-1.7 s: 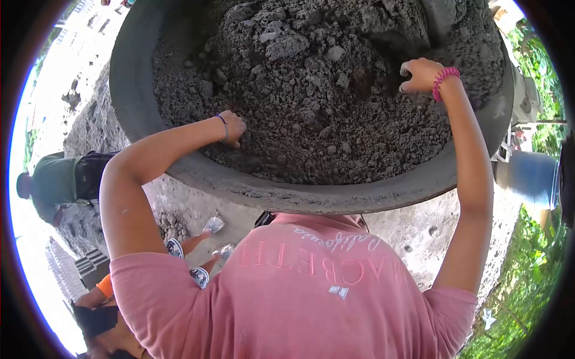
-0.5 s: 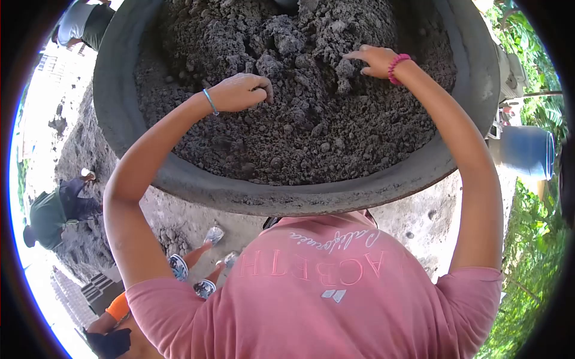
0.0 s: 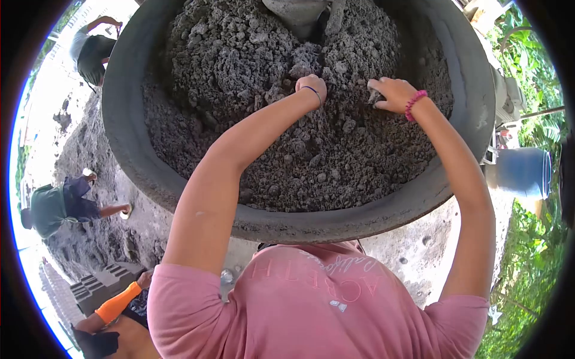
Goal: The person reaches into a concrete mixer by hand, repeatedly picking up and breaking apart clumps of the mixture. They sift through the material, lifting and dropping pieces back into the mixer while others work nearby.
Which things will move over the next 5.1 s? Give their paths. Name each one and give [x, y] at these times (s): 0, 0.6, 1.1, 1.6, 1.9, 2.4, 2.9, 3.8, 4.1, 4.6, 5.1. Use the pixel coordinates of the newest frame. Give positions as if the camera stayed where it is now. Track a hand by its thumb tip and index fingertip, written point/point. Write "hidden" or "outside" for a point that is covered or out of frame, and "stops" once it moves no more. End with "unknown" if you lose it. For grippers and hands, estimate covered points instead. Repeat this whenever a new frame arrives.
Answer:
rounded gray concrete lump: hidden hidden [335, 197] [321, 211] [306, 224] [296, 225] [452, 318] hidden hidden hidden hidden
small gray concrete clumps: [376, 95] [406, 137] [431, 147] [432, 167] [439, 206] [359, 224] [408, 271] hidden hidden hidden hidden
left hand: [317, 98]/[313, 90] [332, 100]/[333, 90] [333, 212]/[337, 199] [323, 217]/[323, 209] [309, 216]/[305, 206] [303, 229]/[303, 216] [435, 352]/[501, 245] [517, 138]/[507, 85] [217, 84]/[204, 76] [240, 121]/[243, 109] [247, 226]/[244, 222]
right hand: [380, 104]/[372, 85] [404, 158]/[412, 130] [428, 172]/[431, 129] [424, 197]/[433, 148] [431, 237]/[444, 184] [355, 244]/[367, 211] [455, 261]/[427, 220] [518, 299]/[529, 283] [527, 165]/[516, 134] [280, 106]/[270, 94] [271, 133]/[269, 130]

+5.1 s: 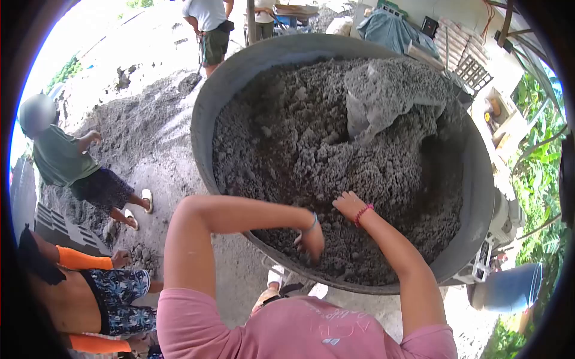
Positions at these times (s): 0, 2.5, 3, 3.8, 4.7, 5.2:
large gray concrete lump: hidden hidden hidden hidden [350, 170] [360, 182]
left hand: [317, 260]/[307, 259] [238, 76]/[233, 76] [202, 97]/[199, 88] [190, 85]/[185, 83] [224, 117]/[219, 124] [239, 149]/[240, 146]
right hand: [341, 209]/[339, 206] [463, 175]/[459, 164] [378, 146]/[391, 144] [448, 144]/[452, 131] [347, 177]/[346, 156] [355, 176]/[352, 175]

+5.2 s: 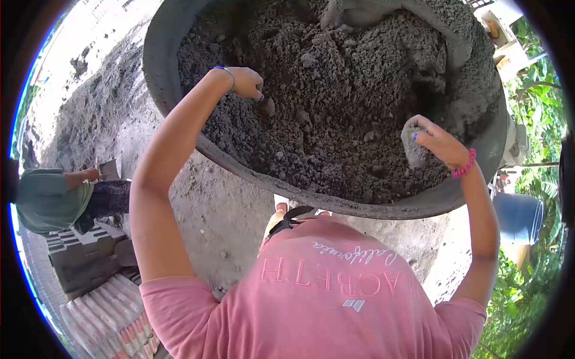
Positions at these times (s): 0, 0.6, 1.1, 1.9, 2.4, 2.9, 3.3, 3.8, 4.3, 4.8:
large gray concrete lump: [415, 145] [403, 194] [429, 184] [446, 168] [493, 209] [418, 282] hidden hidden hidden hidden
smooth gray concrete lump: hidden hidden [280, 108] [344, 98] [483, 177] [430, 270] hidden hidden hidden hidden
left hand: [258, 98]/[254, 93] [287, 110]/[264, 107] [298, 108]/[284, 112] [352, 94]/[337, 112] [468, 200]/[473, 158] [445, 273]/[446, 259] [420, 195]/[413, 172] [47, 87]/[58, 70] [116, 115]/[117, 89] [118, 105]/[134, 83]
right hand: [412, 140]/[404, 134] [408, 196]/[396, 174] [433, 186]/[424, 166] [451, 173]/[450, 148] [490, 219]/[497, 202] [437, 283]/[434, 265] [438, 309]/[439, 299] [506, 276]/[516, 247] [293, 236]/[305, 179] [341, 183]/[339, 144]

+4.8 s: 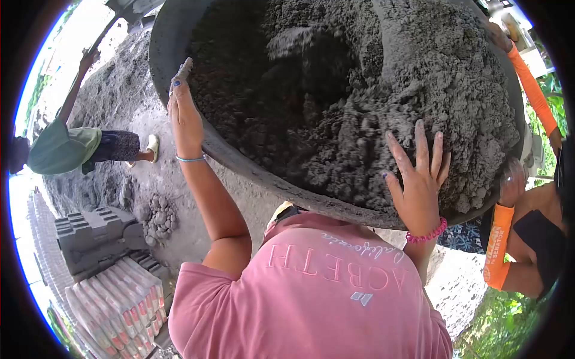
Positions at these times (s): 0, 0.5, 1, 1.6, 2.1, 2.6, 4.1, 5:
round dark concrete lump: hidden hidden hidden hidden hidden [292, 114] [136, 36] [74, 75]
left hand: [175, 79]/[188, 61] [175, 84]/[197, 82] [205, 62]/[202, 52] [199, 45]/[194, 42] [204, 42]/[202, 39] [292, 127]/[289, 118] [121, 36]/[134, 26] [67, 70]/[71, 69]
right hand: [390, 173]/[393, 138] [397, 178]/[392, 153] [390, 186]/[388, 159] [420, 161]/[427, 147] [427, 162]/[432, 154] [424, 160]/[438, 142] [427, 7]/outside [155, 124]/[128, 135]

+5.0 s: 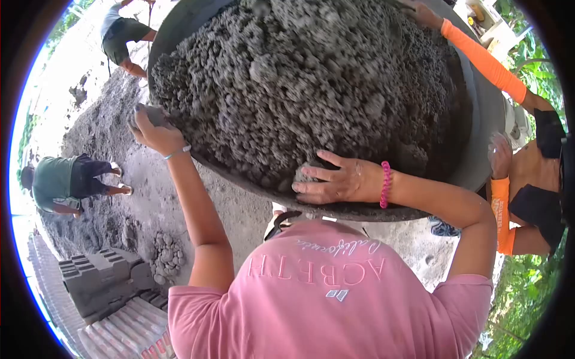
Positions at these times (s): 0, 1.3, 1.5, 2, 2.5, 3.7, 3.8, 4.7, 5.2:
round dark concrete lump: [155, 118] [200, 97] [216, 102] [235, 121] [393, 264] hidden hidden hidden hidden
large oblong concrete lump: [310, 177] [396, 169] [411, 136] [452, 172] [387, 275] hidden hidden hidden hidden
left hand: [142, 109]/[143, 108] [214, 86]/[207, 87] [233, 97]/[224, 95] [261, 128]/[240, 103] [385, 292]/[412, 276] [158, 116]/[152, 118] [165, 72]/[161, 71] [181, 6]/[177, 4] [155, 5]/outside
right hand: [327, 185]/[303, 196] [392, 174]/[384, 150] [411, 141]/[411, 114] [467, 177]/[459, 156] [372, 262]/[385, 245] [468, 228]/[463, 193] [427, 178]/[416, 142] [363, 106]/[367, 99] [320, 85]/[329, 80]

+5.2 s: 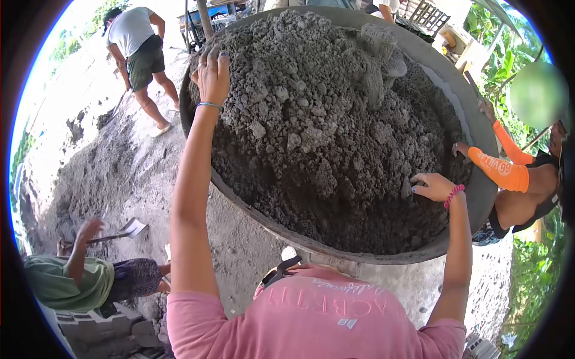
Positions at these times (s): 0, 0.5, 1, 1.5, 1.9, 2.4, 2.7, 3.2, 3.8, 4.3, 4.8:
rough gray concrete clump: hidden hidden hidden hidden hidden hidden hidden [326, 167] [422, 181] [434, 184] [438, 187]
left hand: [225, 56]/[217, 47] [238, 111]/[246, 90] [222, 111]/[237, 92] [208, 120]/[210, 114] [217, 110]/[217, 109] [221, 116]/[217, 116] [221, 112]/[219, 111] [226, 127]/[227, 123] [315, 199]/[328, 189] [314, 196]/[322, 189] [311, 129]/[300, 136]
right hand: [416, 190]/[415, 181] [384, 154]/[386, 145] [370, 113]/[380, 108] [422, 126]/[431, 118] [407, 105]/[412, 104] [274, 174]/[252, 164] [275, 176]/[265, 166] [325, 172]/[324, 170] [422, 181]/[422, 171] [438, 185]/[441, 177] [440, 188]/[443, 180]

